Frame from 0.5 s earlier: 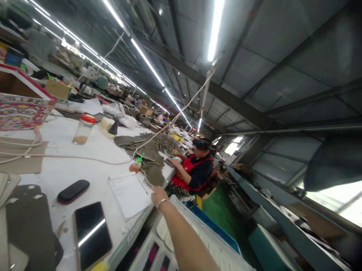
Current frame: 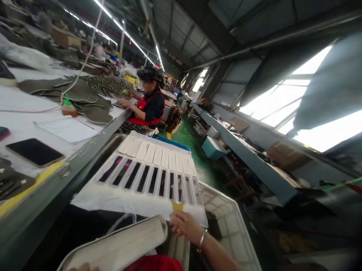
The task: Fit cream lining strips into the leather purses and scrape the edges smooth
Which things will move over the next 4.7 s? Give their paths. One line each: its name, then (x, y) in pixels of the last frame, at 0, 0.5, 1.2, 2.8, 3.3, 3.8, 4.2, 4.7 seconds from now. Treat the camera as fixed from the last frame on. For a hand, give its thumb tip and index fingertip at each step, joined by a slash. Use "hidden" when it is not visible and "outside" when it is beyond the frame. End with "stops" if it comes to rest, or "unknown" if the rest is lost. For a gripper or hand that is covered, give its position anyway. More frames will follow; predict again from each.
grey leather purse with cream lining: hidden (125, 258) (130, 249) (128, 250) (114, 261) (117, 260) (114, 260) (112, 260)
right hand: (173, 216)/(168, 219) (170, 229)/(168, 235) (170, 229)/(165, 233) (165, 224)/(169, 237) (168, 227)/(167, 233) (167, 223)/(167, 229) (163, 225)/(165, 229) (163, 227)/(166, 235)

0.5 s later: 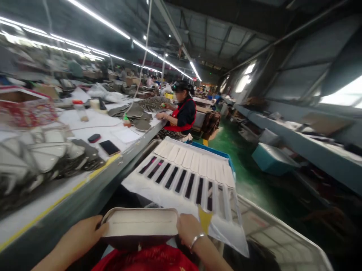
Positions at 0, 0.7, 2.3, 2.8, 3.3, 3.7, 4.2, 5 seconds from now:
grey leather purse with cream lining: (141, 226) (146, 221) (143, 220) (135, 225) (136, 224) (134, 223) (134, 225) (134, 221)
right hand: (180, 219)/(180, 227) (182, 221)/(178, 225) (177, 214)/(181, 228) (180, 219)/(180, 226) (178, 213)/(180, 222) (173, 212)/(177, 219) (175, 217)/(178, 225) (171, 216)/(177, 221)

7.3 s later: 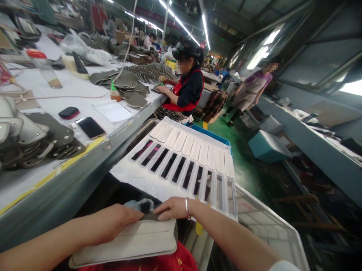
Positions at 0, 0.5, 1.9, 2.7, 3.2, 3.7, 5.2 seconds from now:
grey leather purse with cream lining: (127, 241) (124, 240) (122, 242) (124, 239) (124, 233) (124, 235) (127, 230)
left hand: (130, 225)/(145, 227) (112, 226)/(135, 216) (150, 252)/(149, 260) (150, 241)/(151, 245) (136, 242)/(139, 242) (123, 247)/(130, 241) (75, 251)/(74, 252)
right hand: (160, 221)/(153, 214) (135, 220)/(127, 218) (169, 254)/(167, 255) (162, 239)/(155, 264) (151, 237)/(142, 257) (137, 242)/(127, 263) (86, 241)/(74, 270)

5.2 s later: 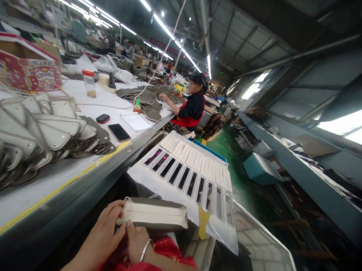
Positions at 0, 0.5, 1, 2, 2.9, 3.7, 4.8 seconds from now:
grey leather purse with cream lining: (154, 214) (156, 215) (158, 217) (163, 213) (166, 216) (168, 217) (164, 222)
yellow plastic scraper: (203, 223) (204, 220) (208, 217) (188, 219) (187, 221) (188, 226) (190, 245)
right hand: (125, 218)/(113, 241) (205, 225)/(204, 225) (212, 219)/(211, 223) (185, 196)/(186, 205) (181, 198)/(183, 206) (183, 204)/(185, 212) (192, 218)/(190, 224)

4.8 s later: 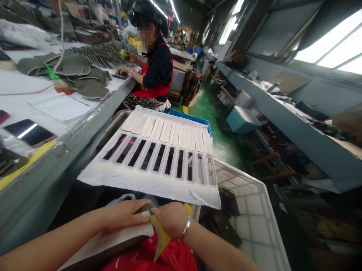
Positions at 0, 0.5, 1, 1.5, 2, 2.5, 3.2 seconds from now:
grey leather purse with cream lining: (107, 239) (90, 248) (88, 244) (90, 240) (85, 243) (89, 246) hidden
yellow plastic scraper: (165, 232) (163, 235) (160, 239) (150, 232) (175, 236) (139, 222) (49, 213)
left hand: (148, 220)/(151, 203) (143, 237)/(147, 202) (133, 237)/(147, 200) (136, 246)/(148, 201) (130, 247)/(137, 206) (87, 262)/(96, 228) unknown

